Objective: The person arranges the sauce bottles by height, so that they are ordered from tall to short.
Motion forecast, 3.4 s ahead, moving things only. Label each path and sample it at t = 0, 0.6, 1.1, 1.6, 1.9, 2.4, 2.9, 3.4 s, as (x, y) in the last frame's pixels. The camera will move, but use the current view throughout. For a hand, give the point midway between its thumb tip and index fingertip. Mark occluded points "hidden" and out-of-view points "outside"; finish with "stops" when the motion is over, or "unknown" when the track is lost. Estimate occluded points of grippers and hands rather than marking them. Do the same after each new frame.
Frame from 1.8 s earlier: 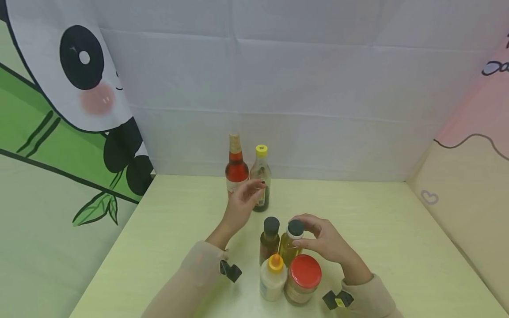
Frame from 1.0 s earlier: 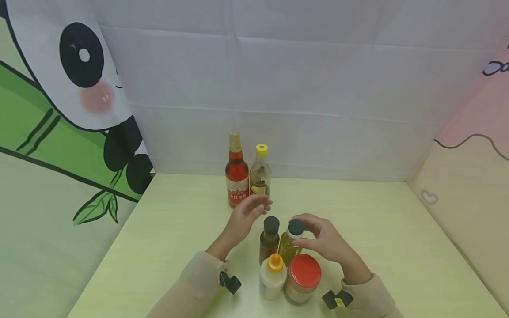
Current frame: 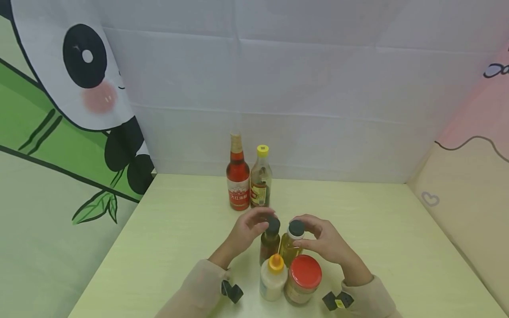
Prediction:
yellow oil bottle with dark cap: (291, 246) (291, 246) (292, 246) (292, 246) (294, 240) (292, 228) (292, 210) (287, 201)
left hand: (265, 216) (269, 221) (269, 222) (265, 230) (265, 230) (265, 229) (269, 224) (268, 224)
right hand: (285, 233) (285, 232) (285, 232) (287, 227) (289, 219) (288, 205) (288, 188) (283, 179)

